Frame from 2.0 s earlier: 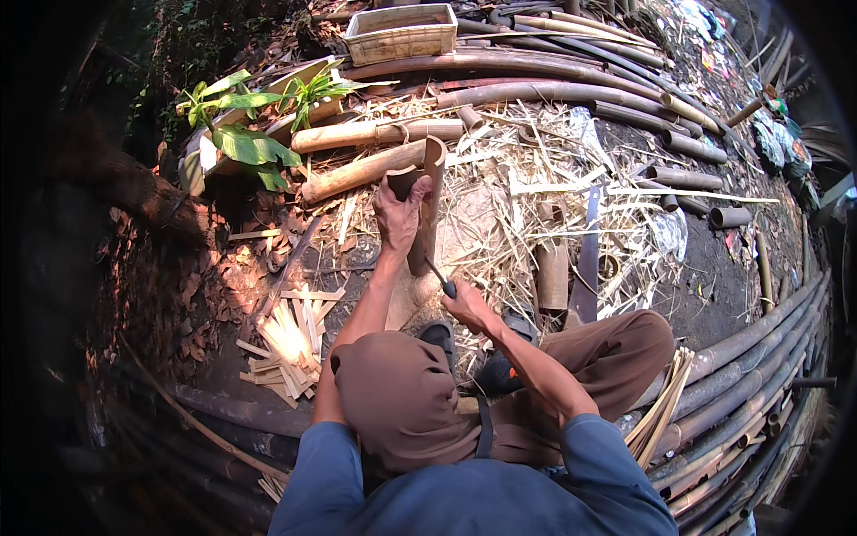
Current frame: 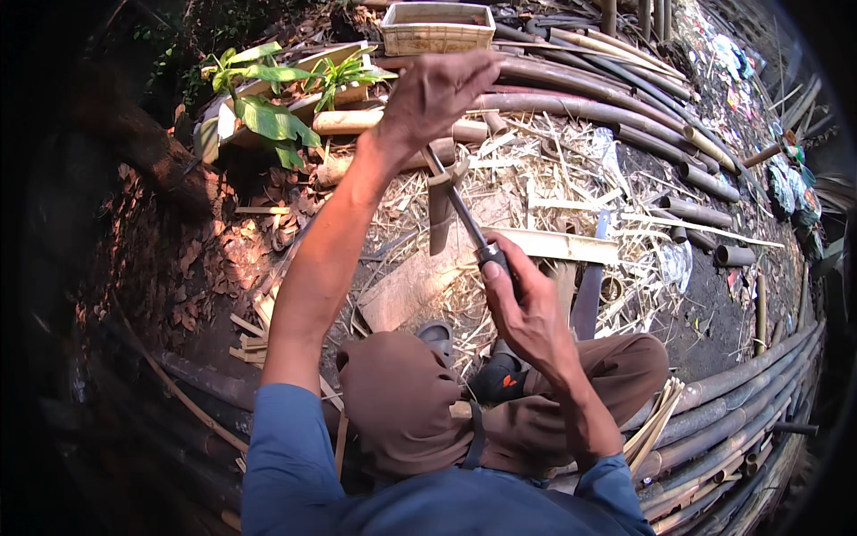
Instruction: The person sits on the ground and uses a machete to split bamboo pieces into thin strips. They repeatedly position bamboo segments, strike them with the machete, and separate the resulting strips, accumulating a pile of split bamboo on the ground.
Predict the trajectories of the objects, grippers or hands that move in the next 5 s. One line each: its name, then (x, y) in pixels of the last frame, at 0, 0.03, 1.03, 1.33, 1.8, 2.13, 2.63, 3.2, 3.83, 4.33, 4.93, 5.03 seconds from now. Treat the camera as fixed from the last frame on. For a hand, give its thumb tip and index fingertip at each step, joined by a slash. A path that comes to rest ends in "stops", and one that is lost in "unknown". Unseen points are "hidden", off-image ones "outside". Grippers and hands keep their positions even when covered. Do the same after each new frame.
machete with black handle: (465, 217) (467, 215) (462, 276) (480, 255) (396, 259) (451, 287) (426, 265) (446, 273) (447, 274) (432, 276) stops
narrow bamboo strip: (438, 201) (439, 204) (426, 223) (397, 226) (398, 251) (399, 245) (400, 242) (400, 231) (402, 234) (394, 233) (366, 226) (351, 225)
left hand: (493, 90)/(501, 79) (493, 94)/(499, 79) (432, 162)/(426, 141) (340, 181)/(352, 171) (308, 220)/(339, 234) (313, 216)/(344, 229) (323, 208)/(339, 221) (331, 184)/(346, 195) (331, 187)/(352, 206) (332, 197)/(344, 205) (396, 224)/(376, 213) (388, 230)/(362, 212)
right hand: (482, 275)/(481, 249) (485, 277)/(483, 252) (473, 318)/(476, 312) (480, 303)/(491, 294) (415, 297)/(417, 300) (457, 303)/(460, 311) (435, 297)/(435, 306) (451, 300)/(450, 310) (452, 302)/(455, 306) (435, 307)/(442, 310) (458, 302)/(451, 313) (449, 304)/(441, 319)

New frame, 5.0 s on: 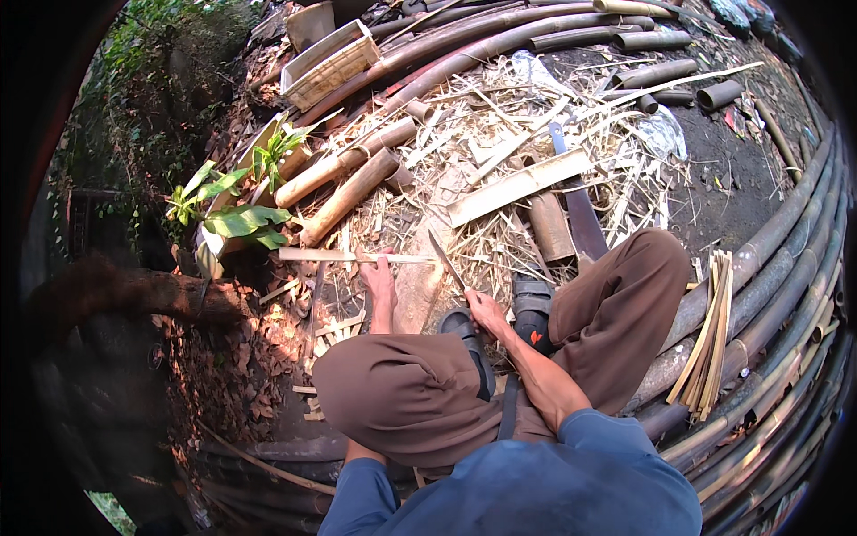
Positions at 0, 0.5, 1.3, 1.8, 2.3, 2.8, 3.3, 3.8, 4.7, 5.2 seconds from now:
machete with black handle: (450, 267) (468, 264) (417, 264) (458, 262) (409, 274) (432, 254) (455, 273) (414, 279) (456, 274) (453, 271)
narrow bamboo strip: (359, 256) (375, 243) (379, 257) (384, 244) (384, 248) (381, 263) (373, 263) (383, 261) (386, 302) (370, 280)
left hand: (391, 247)/(366, 242) (381, 241)/(386, 241) (297, 257)/(326, 260) (312, 233)/(332, 228) (304, 246)/(323, 249) (295, 265)/(319, 278) (292, 263)/(320, 276) (304, 264)/(332, 277) (331, 306)/(367, 297) (303, 328)/(317, 290)
right hand: (477, 287)/(477, 304) (482, 288)/(487, 303) (436, 290)/(447, 294) (470, 276)/(477, 282) (441, 295)/(453, 301) (455, 285)/(462, 288) (472, 294)/(480, 299) (445, 298)/(454, 306) (470, 294)/(484, 299) (464, 296)/(481, 300)

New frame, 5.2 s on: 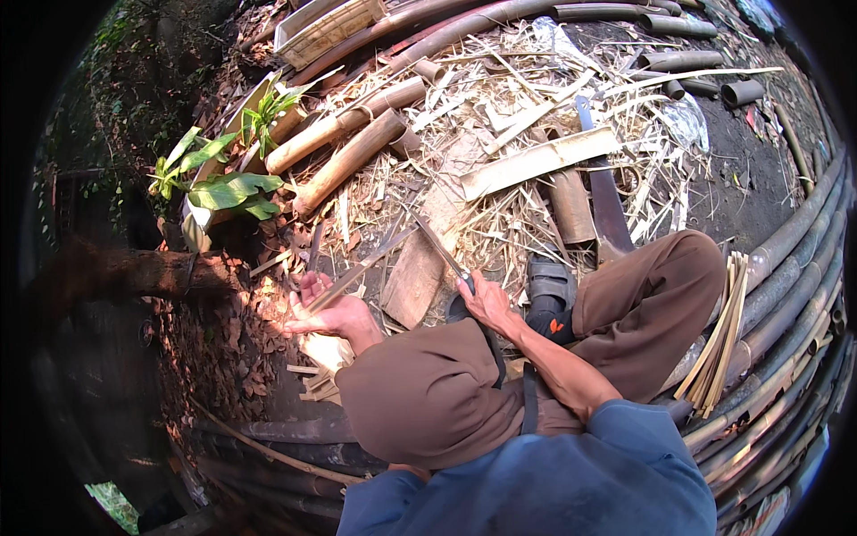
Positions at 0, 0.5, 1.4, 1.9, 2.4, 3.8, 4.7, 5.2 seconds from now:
machete with black handle: (445, 253) (410, 255) (467, 246) (411, 250) (456, 223) (418, 230) (400, 252) (438, 245)
narrow bamboo strip: (355, 272) (376, 258) (380, 246) (370, 234) (374, 212) (382, 240) (377, 231) (366, 230)
left hand: (285, 335)/(296, 287) (283, 281)/(317, 276) (287, 259)/(319, 256) (290, 245)/(311, 235) (393, 221)/(379, 207) (303, 256)/(330, 256) (299, 249)/(314, 244) (291, 236)/(307, 228)
right hand: (459, 282)/(476, 284) (449, 286)/(462, 289) (477, 280)/(486, 291) (437, 281)/(446, 285) (473, 261)/(481, 268) (442, 261)/(455, 267) (443, 277)/(453, 279) (461, 279)/(470, 281)

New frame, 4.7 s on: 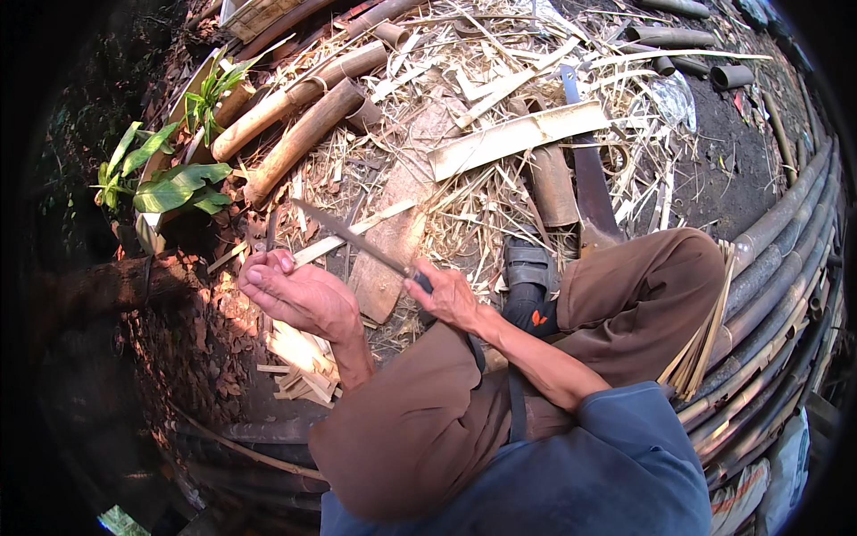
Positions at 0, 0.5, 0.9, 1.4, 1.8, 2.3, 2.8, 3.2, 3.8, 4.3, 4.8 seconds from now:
machete with black handle: (366, 247) (407, 233) (366, 239) (409, 229) (437, 223) (441, 199) (394, 197) (348, 214) (343, 227) (334, 222) (361, 230)
narrow bamboo strip: (337, 240) (324, 237) (331, 238) (322, 249) (347, 261) (320, 214) (326, 243) (366, 226) (374, 233) (361, 240) (351, 252)
left hand: (248, 273)/(265, 263) (238, 255)/(256, 242) (234, 248)/(252, 240) (241, 263)/(259, 252) (259, 309)/(281, 262) (338, 221)/(344, 211) (299, 231)/(324, 206) (352, 226)/(381, 231) (361, 229)/(390, 236) (325, 242)/(349, 208) (351, 70)/(345, 37)
right hand: (415, 274)/(425, 272) (434, 270)/(444, 270) (418, 271)/(431, 274) (437, 270)/(449, 268) (457, 256)/(467, 266) (471, 242)/(479, 261) (451, 265)/(449, 240) (428, 289)/(415, 246) (426, 308)/(411, 266) (422, 304)/(409, 263) (418, 289)/(406, 255)

